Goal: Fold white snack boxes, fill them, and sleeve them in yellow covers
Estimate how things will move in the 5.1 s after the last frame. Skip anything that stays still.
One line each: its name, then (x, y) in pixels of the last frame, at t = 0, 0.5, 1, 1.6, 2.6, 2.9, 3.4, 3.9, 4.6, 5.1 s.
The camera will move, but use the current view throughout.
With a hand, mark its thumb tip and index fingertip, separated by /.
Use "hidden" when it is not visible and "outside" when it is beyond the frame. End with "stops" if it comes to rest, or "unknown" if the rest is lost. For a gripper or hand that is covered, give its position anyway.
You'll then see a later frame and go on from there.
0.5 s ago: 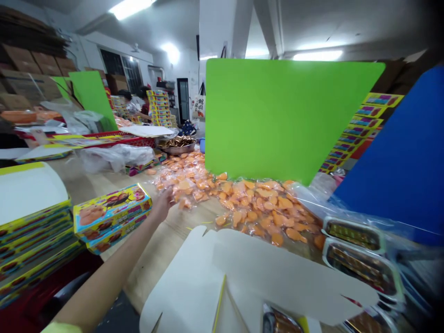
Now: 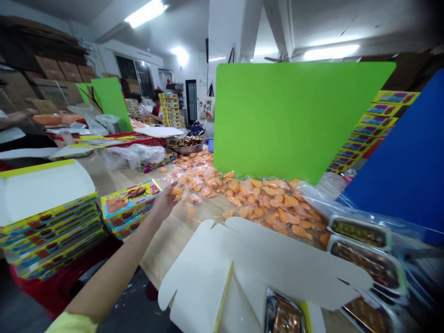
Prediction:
white and yellow printed snack box: (260, 291) (260, 291) (260, 291) (234, 279) (233, 265) (242, 269) (244, 270) (245, 272) (244, 288) (241, 297)
foil tray with gold packet: hidden outside outside (259, 304) (268, 299) (268, 299) (268, 299) (268, 299) hidden hidden
clear packet of orange snacks: (178, 191) (179, 212) (241, 299) (218, 293) (221, 280) (225, 284) (226, 286) (226, 286) hidden hidden
clear packet of orange snacks: hidden hidden hidden hidden (257, 279) (231, 266) (231, 266) (231, 266) hidden hidden
left hand: (175, 186)/(179, 183) (168, 199)/(175, 193) (242, 309)/(256, 292) (219, 282)/(224, 270) (222, 262)/(223, 252) (224, 258)/(225, 246) (210, 225)/(199, 209) (220, 229)/(222, 218) (214, 294)/(227, 259) (210, 293)/(229, 280)

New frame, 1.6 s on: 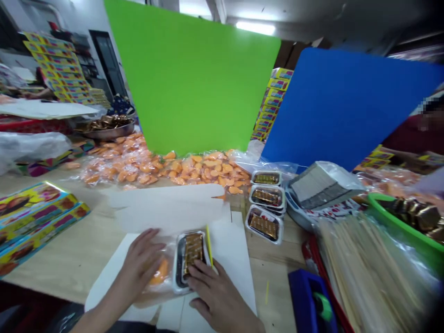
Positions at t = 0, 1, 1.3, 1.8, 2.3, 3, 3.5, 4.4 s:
white and yellow printed snack box: (173, 250) (174, 239) (182, 239) (184, 238) (184, 239) (188, 252) (189, 260) (187, 259)
clear packet of orange snacks: (159, 269) (161, 257) (165, 258) (165, 259) (165, 259) hidden hidden hidden
clear packet of orange snacks: hidden (197, 240) (172, 240) (172, 240) (172, 240) hidden hidden hidden
left hand: (160, 259)/(164, 247) (161, 241)/(164, 231) (162, 237)/(165, 225) (138, 213)/(123, 201) (147, 212)/(152, 201) (151, 272)/(163, 236) (151, 273)/(170, 253) (158, 248)/(160, 257)
right hand: (193, 305)/(188, 284) (195, 253)/(197, 226) (230, 234)/(228, 219) (263, 209)/(264, 199) (216, 209)/(215, 200) (214, 254)/(214, 230) (215, 274)/(211, 245) (231, 236)/(223, 230)

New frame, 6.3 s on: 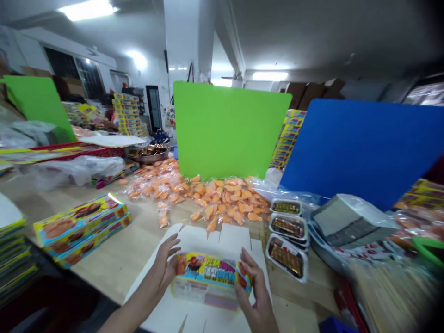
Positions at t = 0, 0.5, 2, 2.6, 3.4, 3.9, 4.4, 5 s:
white and yellow printed snack box: (210, 279) (208, 275) (219, 267) (217, 265) (228, 267) (230, 275) stops
blue tape dispenser: (338, 326) (338, 326) (338, 326) (338, 326) (338, 326) outside outside outside
left hand: (176, 257)/(182, 247) (182, 261)/(186, 258) (189, 276)/(199, 256) (187, 270)/(200, 265) (214, 271)/(227, 269) (215, 276)/(228, 267) (217, 275)/(227, 265) (218, 275)/(227, 263)
right hand: (239, 280)/(240, 265) (240, 272)/(240, 267) (248, 271)/(242, 258) (248, 272)/(242, 255) (255, 277)/(253, 257) outside outside outside

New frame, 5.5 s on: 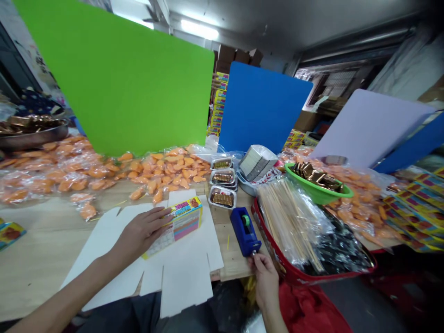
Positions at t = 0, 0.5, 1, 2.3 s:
white and yellow printed snack box: (176, 227) (182, 219) (185, 214) outside
white and yellow snack box blank: (163, 261) (163, 261) (163, 261) (158, 246)
left hand: (169, 229)/(176, 219) (174, 226)/(179, 221) (173, 229)/(180, 223) (75, 265)/(68, 253)
right hand: (254, 255)/(255, 258) (190, 217)/(201, 209) (183, 213)/(198, 217) (196, 239)/(200, 232)

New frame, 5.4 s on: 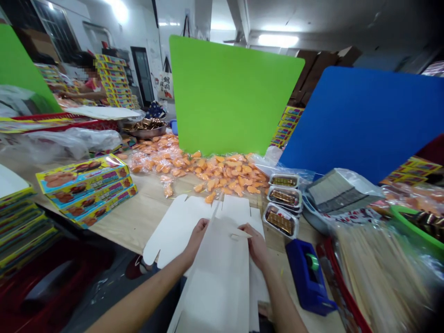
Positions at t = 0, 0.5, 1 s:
white and yellow snack box blank: (219, 273) (219, 279) (222, 282)
right hand: (243, 227)/(235, 232) (236, 235)/(230, 233) (236, 238)/(231, 235)

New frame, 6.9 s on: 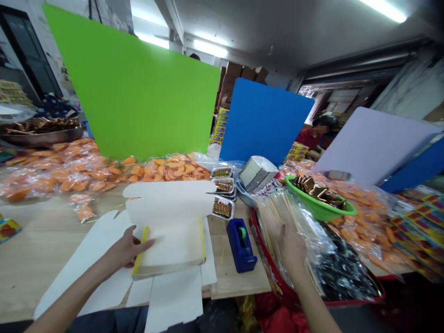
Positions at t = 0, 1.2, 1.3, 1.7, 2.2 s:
white and yellow snack box blank: (171, 236) (156, 229) (155, 229) (157, 229) (155, 219)
clear packet of wooden sticks: (279, 220) (276, 218) (282, 214) (246, 197) (175, 229)
left hand: (151, 236)/(137, 228) (134, 229)/(129, 230) (134, 229)/(129, 230) (129, 228)/(123, 226) (170, 229)/(169, 237)
right hand: (284, 229)/(283, 231) (282, 223)/(281, 224) (287, 221)/(286, 222) (253, 211)/(254, 209) (197, 233)/(196, 235)

